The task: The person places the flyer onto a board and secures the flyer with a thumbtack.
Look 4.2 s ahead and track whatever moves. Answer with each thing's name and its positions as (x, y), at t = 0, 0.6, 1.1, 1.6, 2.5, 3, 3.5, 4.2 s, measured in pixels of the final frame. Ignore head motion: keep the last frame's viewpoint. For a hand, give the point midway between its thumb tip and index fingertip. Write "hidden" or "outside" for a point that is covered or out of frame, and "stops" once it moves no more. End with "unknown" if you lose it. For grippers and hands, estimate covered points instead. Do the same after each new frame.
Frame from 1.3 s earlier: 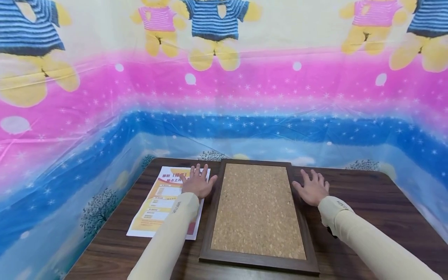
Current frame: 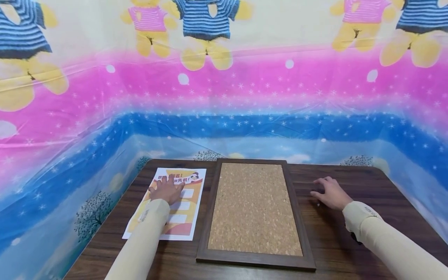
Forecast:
orange and white printed flyer: (169, 201) (169, 201) (169, 201) (169, 202) (170, 201) (173, 202) (169, 196) (166, 188)
left hand: (176, 177) (159, 182) (153, 188) (154, 194) (151, 191) (148, 195) (141, 182) (139, 177)
right hand: (304, 185) (310, 194) (312, 201) (309, 203) (310, 202) (309, 202) (310, 202) (310, 199)

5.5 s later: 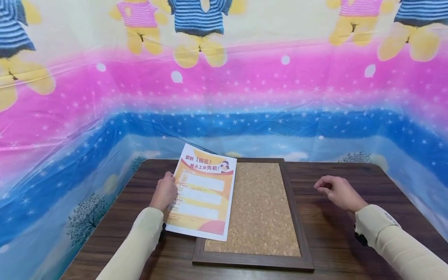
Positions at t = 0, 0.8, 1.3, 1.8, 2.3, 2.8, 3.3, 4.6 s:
orange and white printed flyer: (201, 193) (219, 201) (218, 200) (230, 197) (237, 198) (245, 201) (246, 204) (250, 206)
small metal thumbtack: (316, 188) (316, 187) (314, 188) (313, 189) (307, 186) (299, 181) (293, 179) (263, 167)
left hand: (173, 176) (188, 183) (187, 186) (197, 185) (205, 187) (212, 190) (213, 191) (218, 196)
right hand: (309, 186) (308, 185) (307, 186) (307, 187) (301, 185) (293, 181) (286, 177) (257, 167)

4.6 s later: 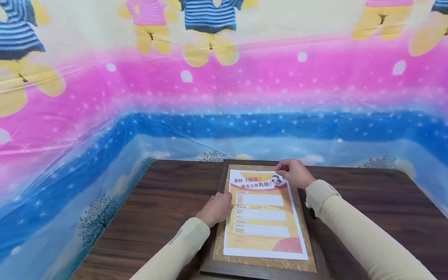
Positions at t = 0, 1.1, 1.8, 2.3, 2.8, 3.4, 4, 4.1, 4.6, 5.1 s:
small metal thumbtack: (276, 171) (258, 169) stops
right hand: (270, 171) (252, 169) stops

